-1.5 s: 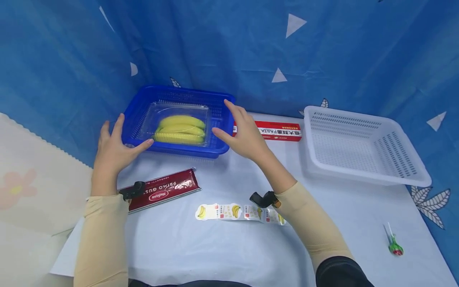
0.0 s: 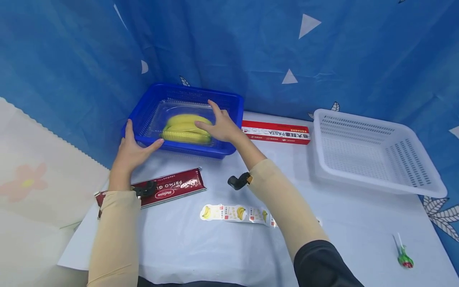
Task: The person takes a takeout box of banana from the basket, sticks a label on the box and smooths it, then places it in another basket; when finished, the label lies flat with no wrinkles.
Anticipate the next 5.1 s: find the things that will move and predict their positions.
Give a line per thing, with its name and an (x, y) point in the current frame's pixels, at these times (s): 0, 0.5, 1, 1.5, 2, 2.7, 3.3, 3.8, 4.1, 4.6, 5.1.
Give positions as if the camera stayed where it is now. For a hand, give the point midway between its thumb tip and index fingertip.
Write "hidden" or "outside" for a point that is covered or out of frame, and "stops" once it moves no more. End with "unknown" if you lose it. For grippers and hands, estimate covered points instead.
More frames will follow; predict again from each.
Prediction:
clear plastic box of bananas: (182, 123) (182, 124) (183, 123) (183, 124) (181, 123) (180, 122) (181, 120) (182, 117) (184, 113) (187, 107) (192, 103)
right hand: (200, 108) (202, 108) (200, 110) (200, 111) (200, 112) (201, 110) (201, 108) (203, 104) (206, 101) (210, 95) (216, 92)

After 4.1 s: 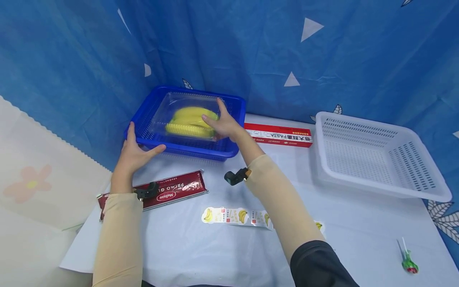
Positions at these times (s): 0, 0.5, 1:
clear plastic box of bananas: (186, 116) (189, 111) (194, 108)
right hand: (208, 105) (212, 99) (218, 96)

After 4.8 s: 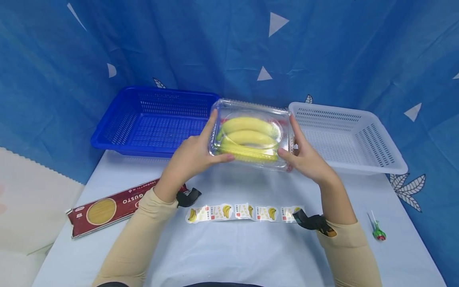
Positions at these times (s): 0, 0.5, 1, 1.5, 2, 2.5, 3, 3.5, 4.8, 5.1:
clear plastic box of bananas: (251, 135) (253, 140) (255, 148) (259, 152) (256, 157) (256, 162) (256, 162) (255, 161) (253, 159) (253, 158)
left hand: (224, 134) (227, 140) (231, 146) (235, 152) (234, 156) (234, 160) (233, 161) (233, 160) (232, 156) (232, 155)
right hand: (285, 133) (284, 144) (284, 151) (286, 157) (285, 162) (283, 166) (282, 167) (281, 165) (285, 163) (284, 163)

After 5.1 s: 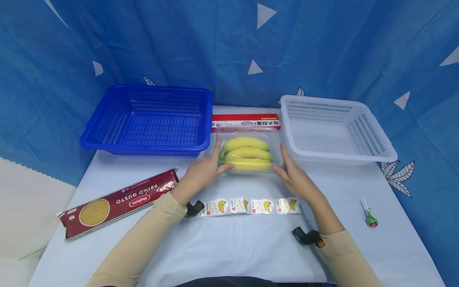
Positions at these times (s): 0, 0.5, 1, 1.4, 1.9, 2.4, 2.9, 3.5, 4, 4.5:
strip of banana labels: (240, 206) (240, 206) (240, 206) (240, 206) (240, 206) (240, 206) (240, 206) (242, 207) (242, 208) (245, 195)
single banana sticker label: (199, 209) (199, 209) (199, 209) (199, 209) (199, 209) (199, 209) (199, 209) (194, 210) (197, 209) (212, 187)
left hand: (225, 150) (226, 150) (226, 149) (226, 148) (229, 149) (221, 165) (203, 199) (196, 213) (197, 210) (205, 177)
right hand: (278, 155) (278, 157) (277, 155) (277, 155) (277, 155) (258, 171) (224, 204) (211, 213) (210, 212) (222, 191)

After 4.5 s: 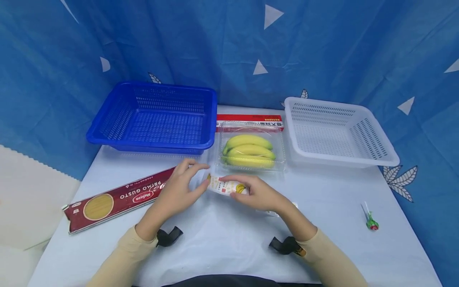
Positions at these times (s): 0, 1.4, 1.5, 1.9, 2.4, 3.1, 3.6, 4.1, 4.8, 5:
strip of banana labels: (247, 194) (252, 170) (252, 170) (250, 173) (249, 176) (247, 175) (247, 177) (246, 176) stops
single banana sticker label: (217, 184) (249, 140) (250, 140) (251, 145) (251, 153) (250, 149) (250, 151) (247, 148) stops
left hand: (208, 176) (239, 145) (240, 145) (243, 148) (242, 147) (245, 151) (243, 153) stops
right hand: (225, 190) (258, 151) (257, 150) (255, 154) (252, 156) (251, 156) (249, 159) (250, 158) (256, 154) (255, 153)

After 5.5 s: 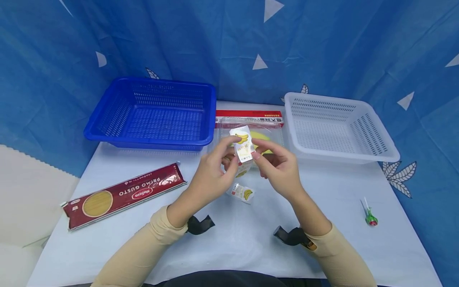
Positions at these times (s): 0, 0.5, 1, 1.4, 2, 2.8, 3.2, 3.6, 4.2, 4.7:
strip of banana labels: (243, 171) (242, 171) (243, 171) (241, 170) (241, 169) (264, 170) (302, 175) (247, 200) (238, 202) (234, 196)
single banana sticker label: (243, 144) (244, 144) (243, 145) (246, 147) (253, 148) (293, 142) (311, 136) (305, 139) (285, 143) (280, 143)
left hand: (239, 150) (238, 150) (238, 150) (238, 150) (234, 151) (258, 160) (279, 164) (225, 173) (195, 192) (185, 202)
right hand: (253, 150) (253, 150) (253, 148) (254, 148) (262, 144) (304, 139) (323, 136) (317, 137) (295, 141) (289, 141)

